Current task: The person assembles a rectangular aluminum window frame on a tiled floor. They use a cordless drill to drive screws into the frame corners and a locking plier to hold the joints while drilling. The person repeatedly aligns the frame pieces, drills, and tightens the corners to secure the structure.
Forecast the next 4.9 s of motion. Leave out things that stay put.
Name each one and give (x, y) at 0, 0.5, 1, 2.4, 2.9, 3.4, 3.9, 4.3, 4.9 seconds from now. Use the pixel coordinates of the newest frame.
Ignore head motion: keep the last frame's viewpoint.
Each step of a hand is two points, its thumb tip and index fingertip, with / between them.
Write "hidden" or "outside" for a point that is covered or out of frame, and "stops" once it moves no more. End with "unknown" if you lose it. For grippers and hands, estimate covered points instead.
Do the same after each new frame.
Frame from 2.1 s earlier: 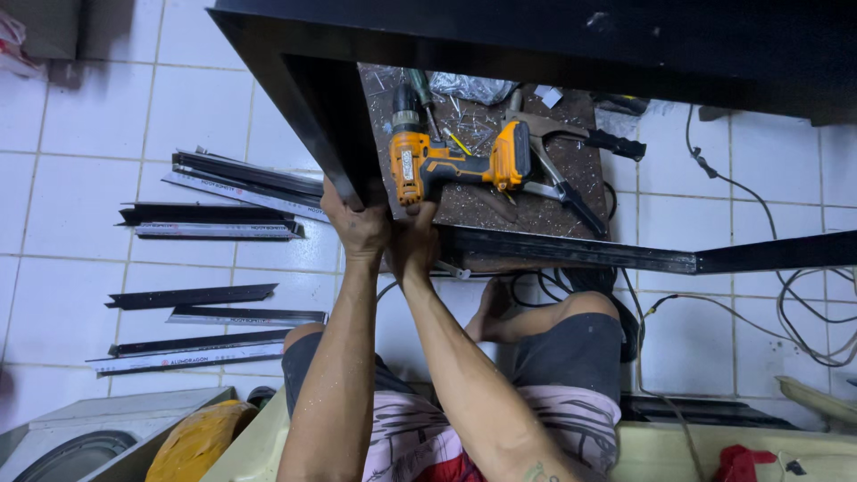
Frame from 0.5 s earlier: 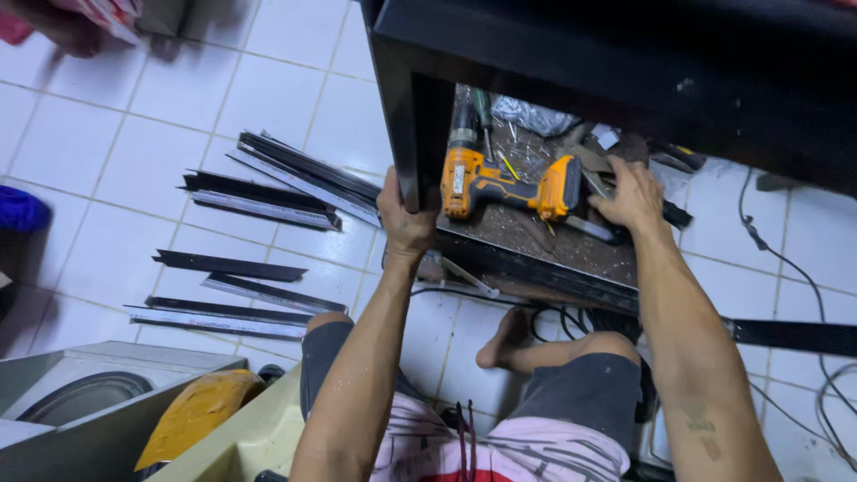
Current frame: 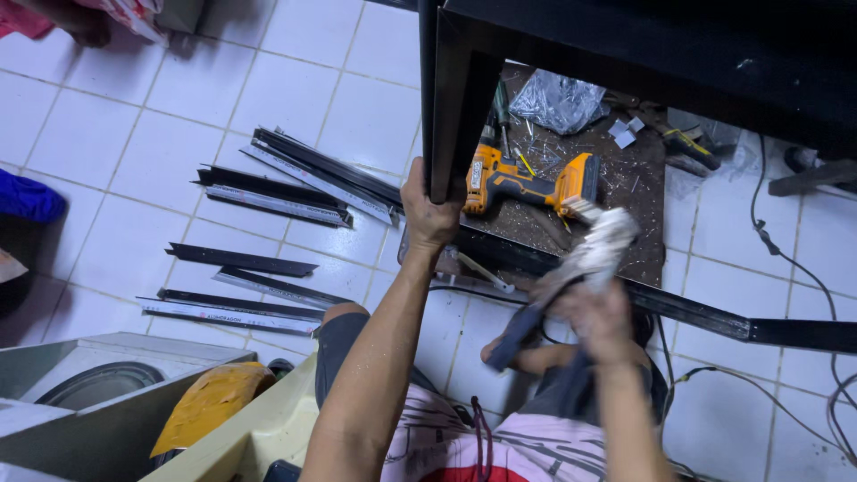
black aluminum window frame: (603, 47) (603, 40) (604, 37) (608, 45) (466, 111) (471, 110) (470, 102) stops
hand riveter with black handles: (569, 278) (478, 285) (476, 283) (478, 285) (482, 281) (484, 281) (473, 280) (611, 267) (692, 216)
right hand: (586, 281)/(588, 261) (471, 292)/(478, 281) (469, 291)/(473, 279) (464, 298)/(473, 286) (475, 301)/(483, 289) (486, 302)/(492, 306) (478, 307)/(482, 313) (615, 308)/(617, 285) (703, 272)/(725, 235)

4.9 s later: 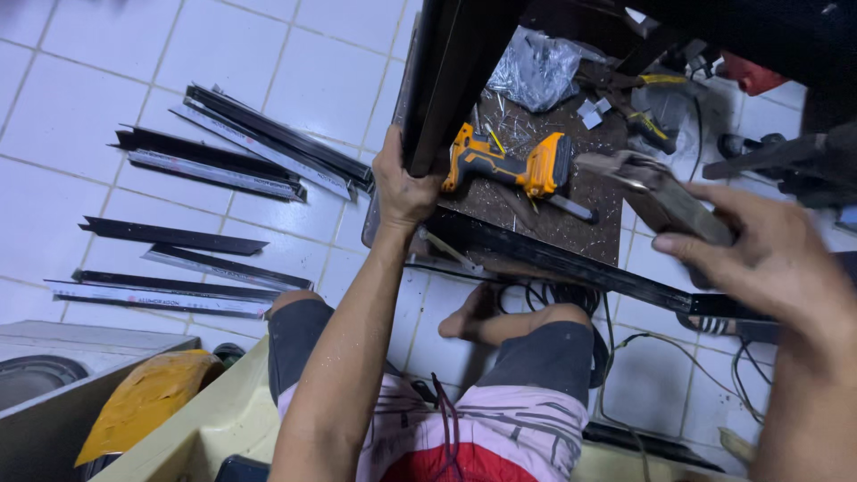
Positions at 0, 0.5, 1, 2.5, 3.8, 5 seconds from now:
black aluminum window frame: (453, 74) (450, 84) (448, 82) (573, 48) (574, 54) (598, 43)
hand riveter with black handles: (666, 204) (465, 266) (453, 259) (433, 264) (441, 269) (440, 276)
right hand: (663, 257)/(681, 222) (467, 272)/(474, 267) (451, 263)/(460, 262) (409, 284)/(401, 284) (429, 267)/(409, 273) (402, 314)/(379, 309)

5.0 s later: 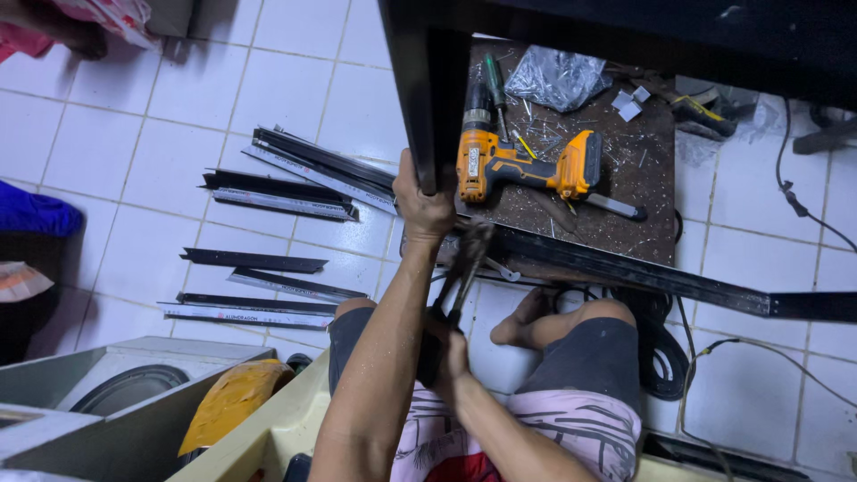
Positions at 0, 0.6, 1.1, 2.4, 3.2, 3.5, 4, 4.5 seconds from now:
black aluminum window frame: (589, 27) (660, 4) (677, 4) (250, 101) outside (735, 298) outside outside
hand riveter with black handles: (458, 278) (589, 181) (633, 104) (604, 137) stops
left hand: (450, 158)/(437, 157) (457, 156)/(437, 155) (458, 152)/(437, 157) (404, 347)/(395, 274) (603, 360)/(564, 332) (518, 309)/(468, 266) (69, 70)/(158, 48) (41, 72)/(73, 46)
right hand: (430, 319)/(410, 314) (604, 279)/(589, 238) (667, 163)/(663, 112) (620, 311)/(608, 265) (602, 453)/(623, 307) outside (787, 232)/(760, 214) (723, 223)/(699, 216)

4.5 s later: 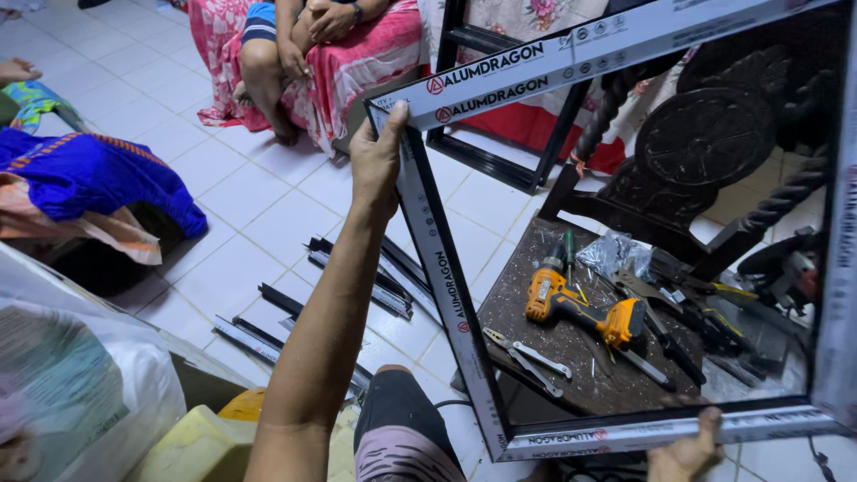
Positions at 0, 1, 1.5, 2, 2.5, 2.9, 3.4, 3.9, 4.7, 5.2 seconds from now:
black aluminum window frame: (562, 64) (526, 220) (665, 223) (667, 228) (675, 258) (686, 289) (618, 237) (596, 218) (545, 227) (531, 206)
left hand: (398, 111)/(406, 109) (461, 338)/(470, 324) (475, 325)/(478, 311) (475, 327)/(480, 308) (470, 334)/(478, 320) (474, 337)/(482, 316) (472, 335)/(487, 308) (465, 324)/(481, 305) (462, 319)/(465, 309) (494, 330)/(479, 296)
right hand: (720, 409)/(701, 401) outside (696, 437)/(725, 425) (640, 401)/(668, 376) (616, 368)/(647, 333) (598, 298)/(627, 243) (587, 256)/(614, 195) (601, 272)/(620, 264) (572, 263)/(590, 242) (540, 247)/(556, 213)

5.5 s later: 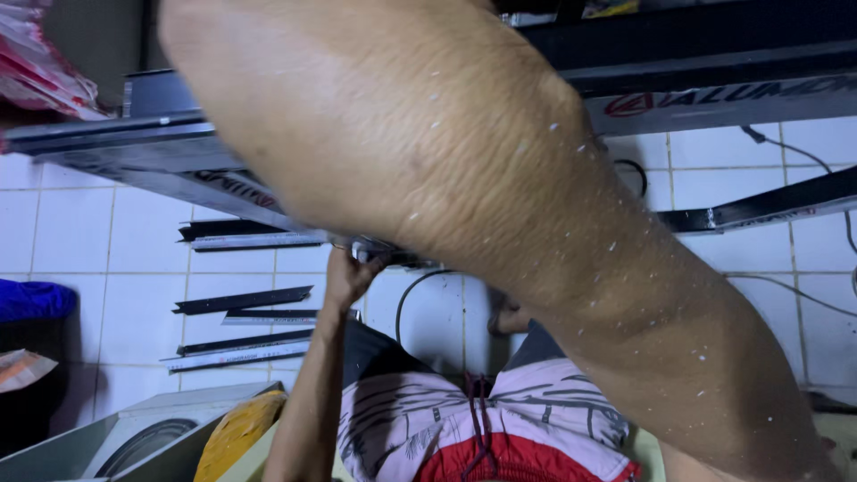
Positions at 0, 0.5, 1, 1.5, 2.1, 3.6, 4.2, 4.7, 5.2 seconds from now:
black aluminum window frame: (643, 94) (240, 129) (306, 117) (475, 71) (560, 74) (453, 146) (456, 150) (464, 176) (456, 187)
orange cordless drill: (436, 166) (436, 166) (436, 166) (436, 166) (436, 166) (520, 244) (518, 246) (520, 264) (521, 272)
left hand: (387, 253)/(377, 232) (389, 249)/(393, 239) (393, 247)/(395, 231) (391, 251)/(394, 236) (391, 252)/(396, 237) (382, 248)/(388, 242) (389, 242)/(390, 239) (397, 235)/(396, 230) (394, 231)/(395, 227)
right hand: (364, 200)/(355, 111) (380, 206)/(374, 114) (387, 186)/(368, 71) (381, 188)/(360, 18) (475, 173)/(456, 140) (500, 255)/(489, 246) (497, 255)/(484, 246) (496, 254)/(489, 250) (496, 253)/(494, 252)

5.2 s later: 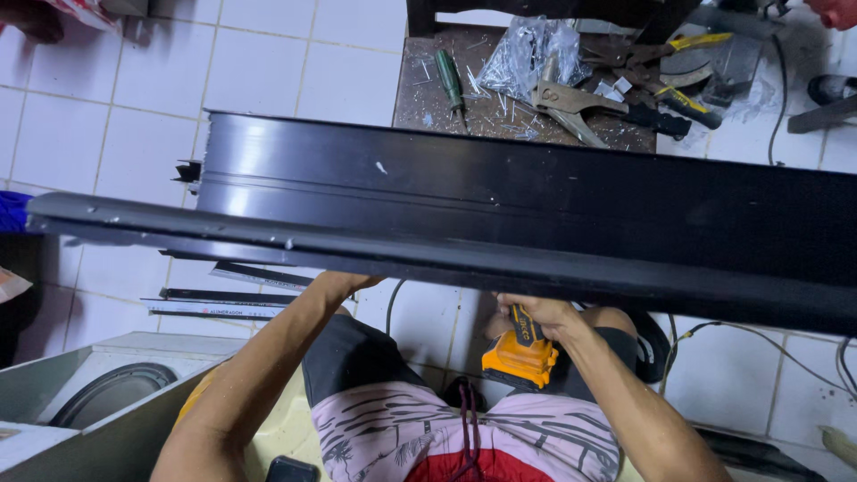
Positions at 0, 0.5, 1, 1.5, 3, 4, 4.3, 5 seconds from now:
black aluminum window frame: (469, 214) (472, 226) (463, 211) (467, 185) (470, 158) (481, 159) (484, 159) (473, 135)
orange cordless drill: (521, 328) (518, 340) (520, 334) (520, 307) (518, 299) stops
left hand: (397, 249)/(399, 244) (379, 254)/(381, 246) (392, 254)/(396, 245) (398, 258)/(397, 251) stops

